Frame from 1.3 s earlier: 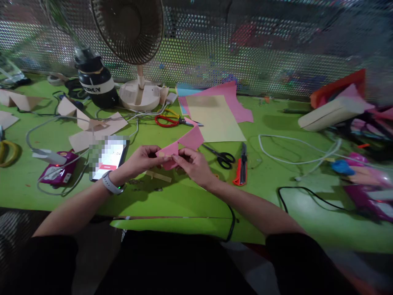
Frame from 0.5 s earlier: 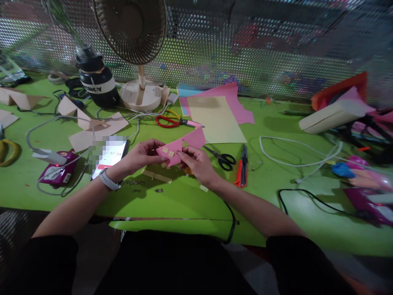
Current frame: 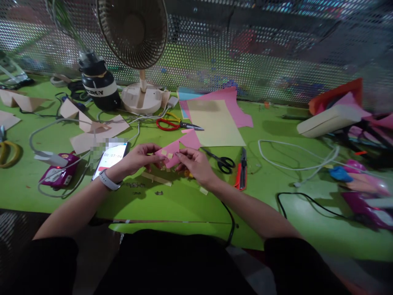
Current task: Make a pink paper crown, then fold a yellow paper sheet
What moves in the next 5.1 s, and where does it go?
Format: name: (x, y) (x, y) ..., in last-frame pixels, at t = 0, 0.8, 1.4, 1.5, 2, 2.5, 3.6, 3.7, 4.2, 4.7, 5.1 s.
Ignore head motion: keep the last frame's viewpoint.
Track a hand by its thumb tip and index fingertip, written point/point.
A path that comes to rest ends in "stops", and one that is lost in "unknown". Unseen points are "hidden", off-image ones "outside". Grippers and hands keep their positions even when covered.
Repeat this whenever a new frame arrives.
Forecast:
pink paper crown cutout: (179, 148) (177, 144) (175, 146) (178, 144) (178, 147) (180, 149) (177, 161) (177, 161) (176, 162) (175, 160) (175, 154)
left hand: (168, 158)/(165, 157) (170, 158)/(168, 163) (170, 160)/(170, 163) (170, 161)/(169, 163) (170, 163)/(169, 164) (171, 164)/(170, 166) (171, 166)/(168, 170) (171, 168)/(168, 171) (172, 170)/(168, 171) (170, 166)/(167, 169) (171, 164)/(168, 167)
right hand: (174, 155)/(174, 156) (171, 161)/(173, 162) (171, 161)/(172, 159) (171, 161)/(173, 160) (173, 160)/(174, 162) (173, 161)/(174, 163) (175, 168)/(173, 168) (175, 168)/(173, 169) (174, 170)/(173, 171) (180, 158)/(179, 159) (177, 157)/(180, 159)

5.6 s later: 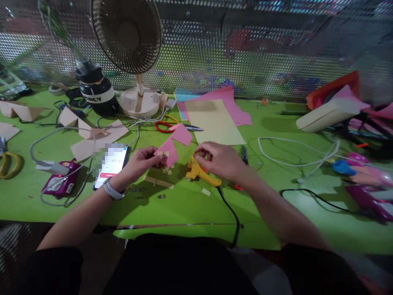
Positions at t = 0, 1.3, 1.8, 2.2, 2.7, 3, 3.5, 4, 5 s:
yellow hot glue gun: (200, 171) (204, 160) (192, 159) (189, 163) (187, 163) (187, 163) (187, 163) (187, 163) (196, 163)
right hand: (195, 157)/(196, 156) (204, 174)/(207, 161) (187, 174)/(193, 168) (184, 180)/(191, 172) (183, 179)/(192, 172) (183, 180)/(193, 173) (182, 181)/(193, 174) (182, 181)/(194, 174) (190, 178)/(198, 170)

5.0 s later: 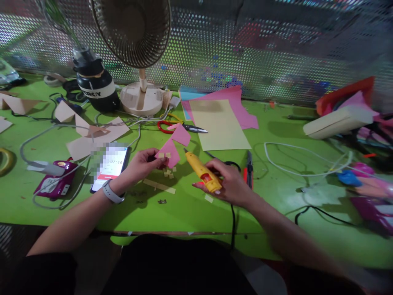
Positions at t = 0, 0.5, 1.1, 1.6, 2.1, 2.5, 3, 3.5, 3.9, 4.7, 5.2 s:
pink paper crown cutout: (173, 144) (181, 148) (182, 149) (181, 152) stops
yellow hot glue gun: (203, 171) (200, 179) stops
left hand: (170, 159)/(167, 161) (175, 168)/(173, 167) (174, 170)/(174, 171) (175, 175)/(175, 171) (175, 174)/(174, 172) (175, 174)/(174, 173) (174, 175)/(173, 173) (174, 175)/(173, 173) (173, 175)/(173, 173) (174, 174)/(172, 174) (175, 171)/(170, 174)
right hand: (194, 185)/(202, 175) (193, 166)/(190, 165) (178, 168)/(178, 167) (182, 164)/(180, 166) (184, 176)/(175, 176) (186, 174)/(172, 175) (183, 176)/(171, 176) (185, 175)/(172, 177) (185, 175)/(175, 177) (174, 169)/(178, 169) (179, 164)/(179, 171)

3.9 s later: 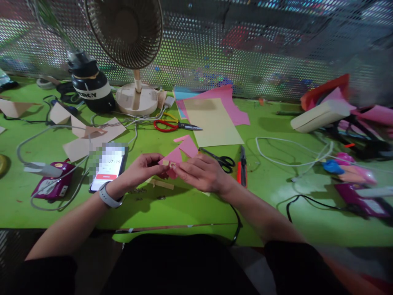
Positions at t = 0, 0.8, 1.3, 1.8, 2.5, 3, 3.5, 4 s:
pink paper crown cutout: (179, 150) (180, 149) (179, 150) (177, 150) (177, 151) (176, 135) (178, 132) (178, 133)
left hand: (171, 170)/(171, 169) (172, 170)/(170, 170) (173, 166)/(168, 170) (172, 165)/(169, 170) (165, 156)/(166, 164) (169, 155)/(174, 161) stops
right hand: (183, 169)/(173, 172) (171, 165)/(176, 165) (176, 160)/(177, 166) (174, 163)/(172, 168) (175, 159)/(179, 167) (176, 161)/(174, 160) stops

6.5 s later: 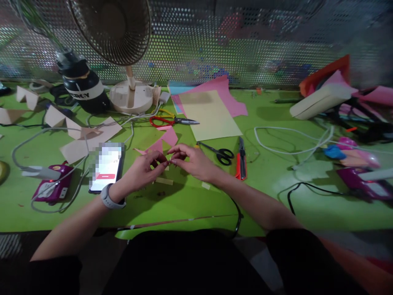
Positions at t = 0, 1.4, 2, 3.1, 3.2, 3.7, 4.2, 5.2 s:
pink paper crown cutout: (162, 141) (163, 141) (163, 132) (163, 140) (164, 140) stops
yellow hot glue gun: hidden (201, 164) (205, 152) (199, 163) (200, 164) (195, 168) (195, 167) (191, 170)
left hand: (167, 164)/(166, 166) (166, 157)/(159, 159) (158, 150)/(156, 151) (162, 159)/(162, 152) (163, 162)/(162, 152) (163, 163)/(163, 155) stops
right hand: (171, 162)/(166, 156) (209, 174)/(206, 164) (211, 162)/(208, 151) (192, 181)/(198, 170) (192, 180)/(198, 171) (190, 182)/(199, 177) (188, 181)/(200, 176) (188, 182)/(196, 177)

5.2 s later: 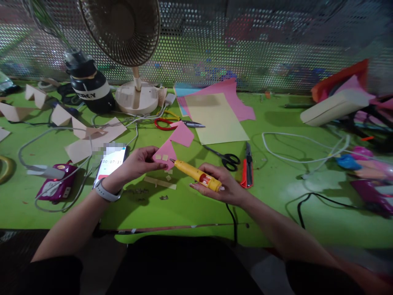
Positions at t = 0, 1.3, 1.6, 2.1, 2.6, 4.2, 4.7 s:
yellow hot glue gun: (196, 175) (196, 175) (196, 175) (195, 176) (196, 176) (199, 158) (199, 158)
right hand: (193, 188)/(202, 183) (192, 188)/(202, 184) (192, 188)/(201, 184) (193, 190)/(202, 185) (191, 190)/(202, 184) (173, 170)/(174, 170) (241, 165)/(244, 164)

